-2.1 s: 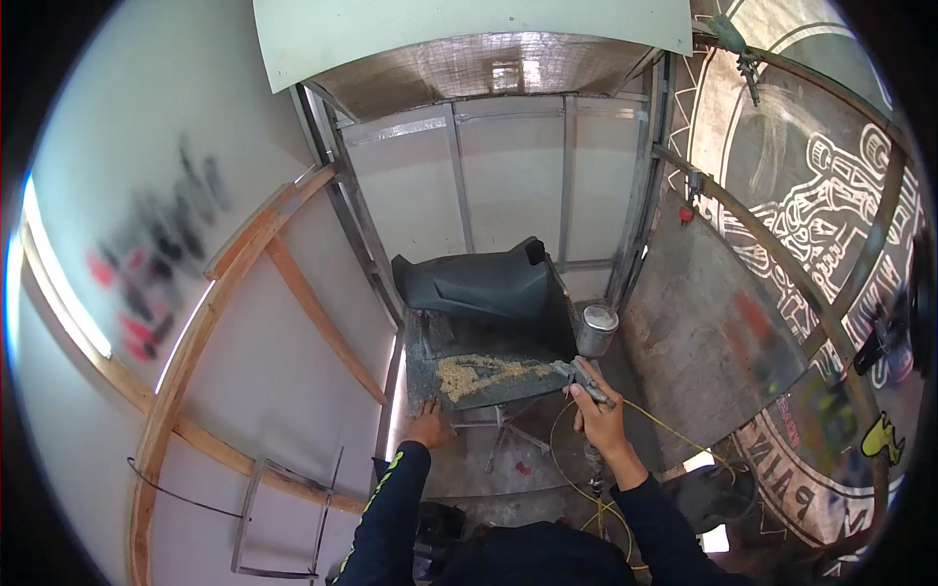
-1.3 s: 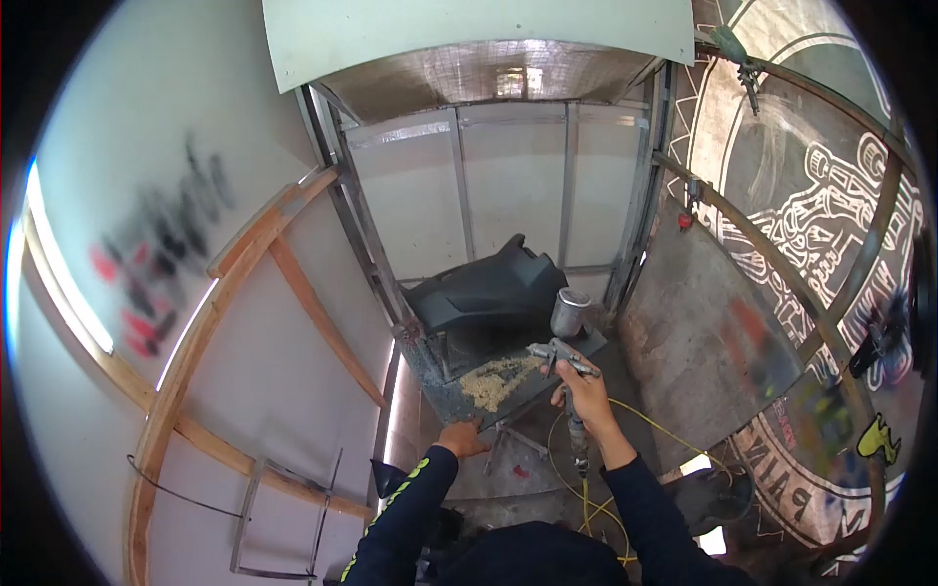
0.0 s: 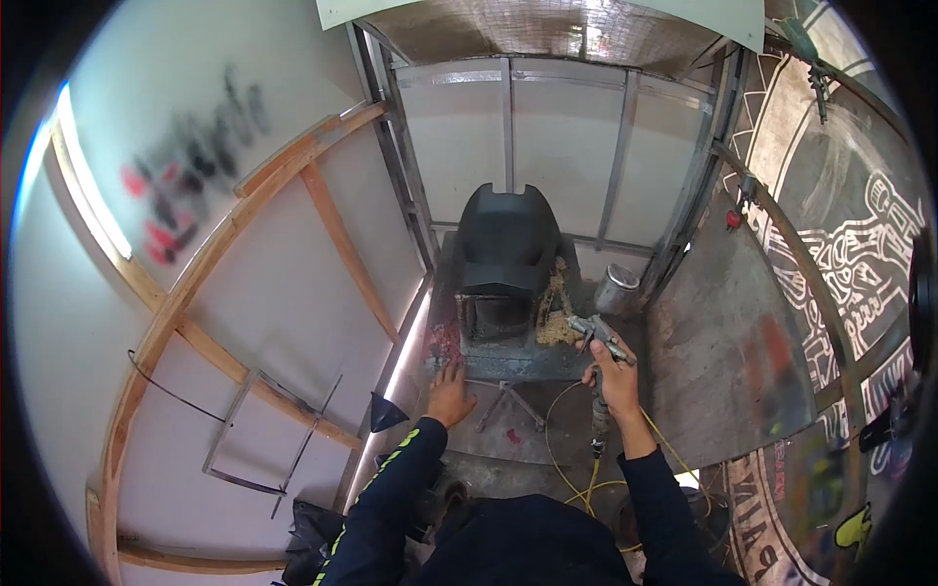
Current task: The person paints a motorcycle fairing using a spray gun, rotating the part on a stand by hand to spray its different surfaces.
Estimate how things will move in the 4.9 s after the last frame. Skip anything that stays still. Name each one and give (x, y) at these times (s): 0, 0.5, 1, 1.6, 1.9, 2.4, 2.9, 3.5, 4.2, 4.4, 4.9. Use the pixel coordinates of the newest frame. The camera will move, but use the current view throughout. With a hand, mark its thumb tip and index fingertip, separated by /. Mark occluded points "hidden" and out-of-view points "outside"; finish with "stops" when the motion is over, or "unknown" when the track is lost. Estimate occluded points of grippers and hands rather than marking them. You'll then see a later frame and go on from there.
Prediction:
metal spray gun with paint cup and yellow hose: (601, 333) (597, 341) (619, 333) (587, 344) (592, 335) (582, 318) (581, 298) (563, 310) (515, 275) stops
paint-stained rotating stand: (506, 322) (505, 322) (503, 324) (497, 315) (498, 316) (502, 318) (503, 320) (492, 326) (481, 316) stops
left hand: (474, 397)/(463, 362) (490, 410)/(490, 370) (505, 419)/(504, 383) (529, 421)/(534, 384) (547, 417)/(552, 381) (464, 377)/(457, 346) (452, 387)/(444, 355) (502, 427)/(504, 387) (459, 391)/(458, 349) (463, 396)/(464, 353) (471, 399)/(473, 362)
right hand: (595, 337)/(592, 321) (586, 354)/(590, 320) (610, 341)/(616, 312) (574, 355)/(582, 321) (580, 343)/(589, 310) (571, 326)/(581, 295) (573, 305)/(578, 279) (553, 317)/(559, 287) (501, 280)/(505, 259) (501, 273)/(501, 260) (498, 271)/(504, 257)

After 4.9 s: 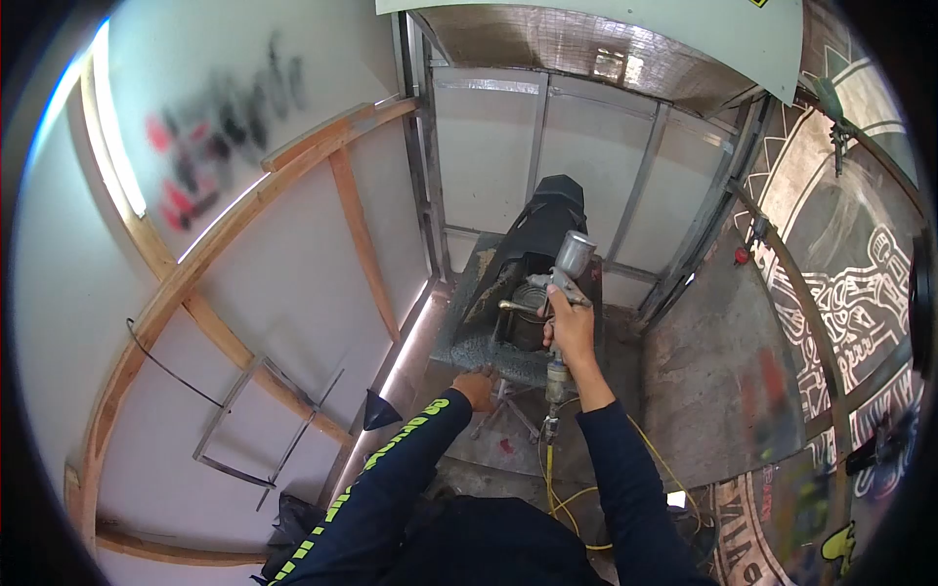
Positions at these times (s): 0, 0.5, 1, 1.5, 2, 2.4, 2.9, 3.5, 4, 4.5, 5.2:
metal spray gun with paint cup and yellow hose: (563, 287) (554, 313) (599, 296) (583, 303) (591, 286) (599, 270) (601, 290) (611, 283) (613, 275) (623, 281) (622, 266)
left hand: (492, 407)/(495, 371) (500, 412)/(503, 374) (506, 416)/(515, 380) (504, 417)/(514, 380) unknown
right hand: (552, 285)/(553, 271) (545, 328)/(549, 308) (586, 301)/(594, 277) (569, 312)/(565, 295) (579, 287)/(581, 270) (586, 274)/(588, 257) (590, 294)/(599, 273) (597, 286)/(608, 268) (602, 277)/(614, 257) (614, 285)/(625, 265) (607, 269)/(617, 247)

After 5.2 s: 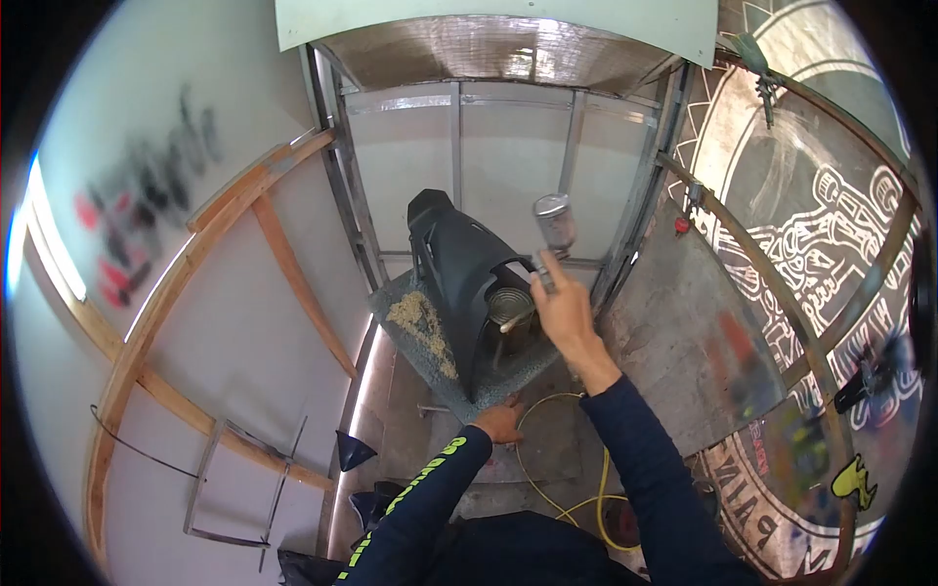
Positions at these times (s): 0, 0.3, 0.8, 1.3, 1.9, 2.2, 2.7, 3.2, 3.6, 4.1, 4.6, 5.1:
metal spray gun with paint cup and yellow hose: (548, 268) (585, 279) (574, 309) (570, 289) (598, 320) (590, 325) (600, 365) (592, 325) (546, 300) (500, 367) (470, 421) (495, 369)
black motorcycle fairing: (463, 261) (464, 261) (471, 254) (469, 256) (472, 259) (479, 259) (484, 260) (480, 261) (469, 262) (472, 260) (467, 261) (467, 267)
paint-stained rotating stand: (469, 338) (471, 339) (475, 339) (473, 338) (478, 337) (483, 341) (490, 343) (483, 344) (477, 344) stops
left hand: (520, 435)/(521, 400) (521, 428)/(519, 394) (501, 428)/(498, 393) (502, 434)/(500, 397) (499, 427)/(495, 396) (502, 423)/(493, 398) (498, 426)/(493, 394) (493, 432)/(485, 398) (477, 437)/(472, 404) (454, 441)/(442, 408) (458, 453)/(446, 418) (466, 461)/(461, 428)
right hand: (533, 275)/(541, 250) (572, 281)/(579, 259) (563, 311)/(570, 291) (556, 293)/(566, 270) (585, 317)/(590, 300) (581, 323)/(585, 304) (593, 362)/(595, 350) (584, 325)/(586, 307) (536, 308)/(535, 284) (495, 380)/(492, 351) (477, 435)/(469, 412) (492, 383)/(489, 356)

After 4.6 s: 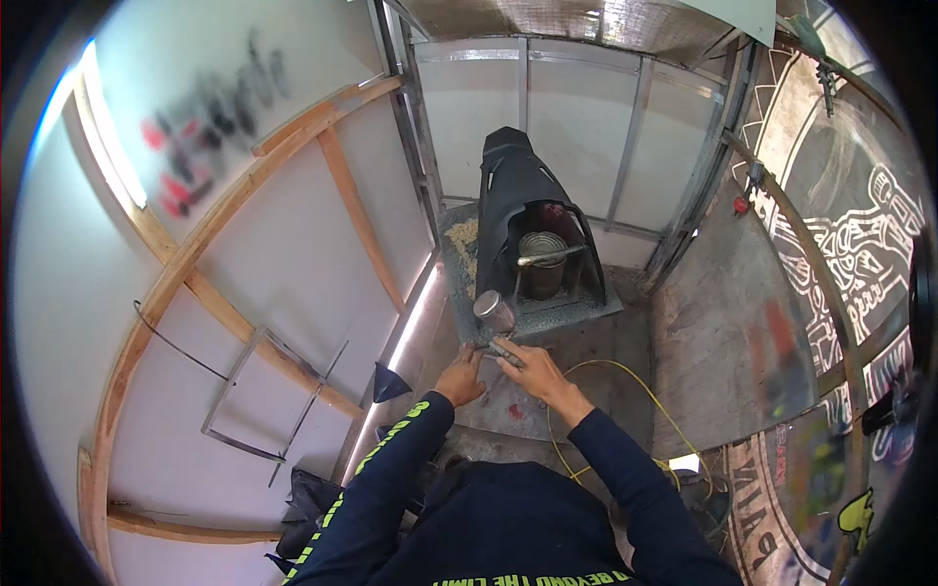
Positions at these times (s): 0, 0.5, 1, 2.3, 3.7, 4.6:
metal spray gun with paint cup and yellow hose: (497, 344) (527, 290) (526, 341) (607, 266) (643, 249) (644, 305)
black motorcycle fairing: (517, 195) (517, 200) (517, 203) (517, 212) stops
left hand: (482, 383)/(477, 346) (488, 392)/(491, 358) (500, 401)/(506, 364) (524, 367)/(528, 336) (478, 344)/(481, 306) (478, 335)/(466, 298)
right hand: (501, 359)/(497, 335) (521, 303)/(523, 276) (523, 353)/(523, 331) (597, 268)/(603, 249) (632, 243)/(637, 229) (636, 305)/(639, 287)

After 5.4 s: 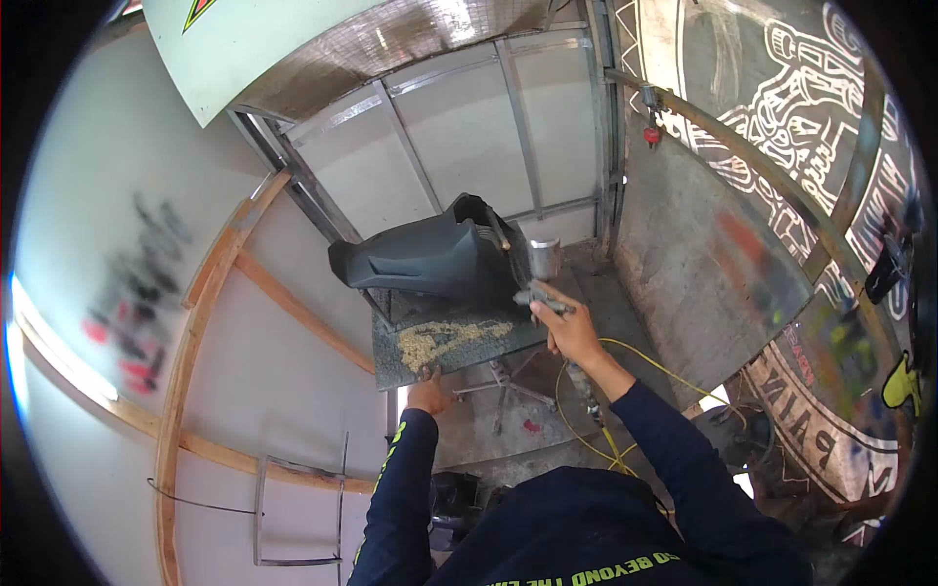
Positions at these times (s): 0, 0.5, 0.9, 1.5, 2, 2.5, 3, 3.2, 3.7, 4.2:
metal spray gun with paint cup and yellow hose: (544, 294) (558, 254) (576, 303) (560, 276) (528, 214) (560, 285) (577, 296) (556, 285) (532, 262) (575, 286)
left hand: (456, 397)/(436, 360) (459, 393)/(440, 361) (458, 395)/(440, 363) (460, 393)/(446, 365) (468, 391)/(454, 370) (474, 392)/(463, 370) (477, 394)/(465, 369) (478, 395)/(467, 370) (483, 392)/(471, 371) (456, 398)/(443, 376)
right hand: (535, 303)/(533, 281) (547, 250)/(542, 254) (565, 301)/(566, 297) (548, 278)/(552, 266) (514, 208)/(512, 222) (547, 282)/(546, 276) (564, 293)/(567, 285) (541, 284)/(541, 275) (523, 262)/(518, 271) (557, 284)/(560, 281)

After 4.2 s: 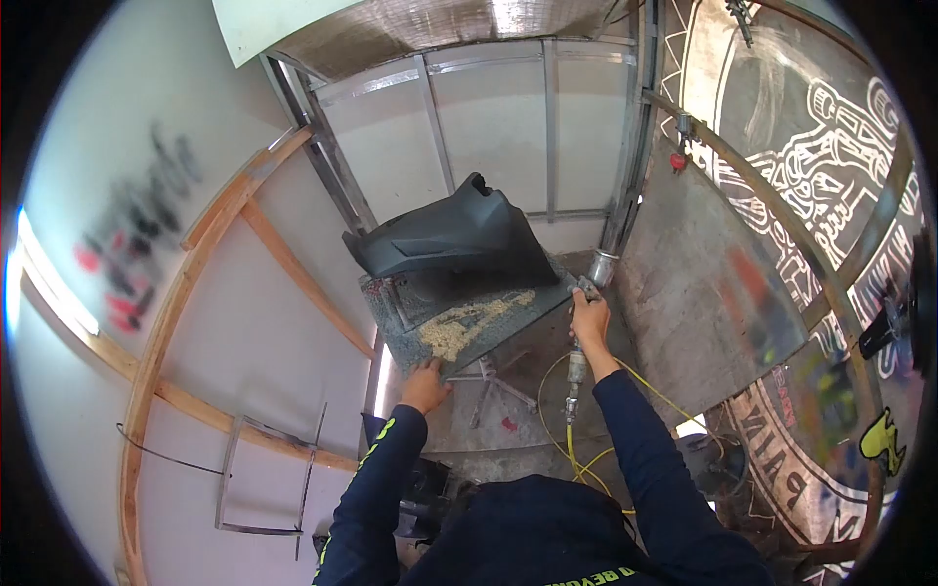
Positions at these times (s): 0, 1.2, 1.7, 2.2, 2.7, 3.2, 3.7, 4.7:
metal spray gun with paint cup and yellow hose: (591, 290) (404, 297) (482, 267) (541, 245) (554, 191) (490, 229) (416, 236) (480, 199)
left hand: (452, 383)/(442, 359) (457, 402)/(449, 374) (453, 396)/(446, 373) (446, 395)/(437, 372) (445, 394)/(437, 372) (446, 395)/(439, 372) (444, 391)/(437, 370) (441, 386)/(435, 365)
right hand: (575, 286)/(576, 284) (398, 309)/(395, 289) (470, 275)/(470, 256) (530, 251)/(531, 234) (546, 198)/(549, 174) (483, 240)/(484, 222) (407, 248)/(409, 229) (467, 208)/(481, 221)

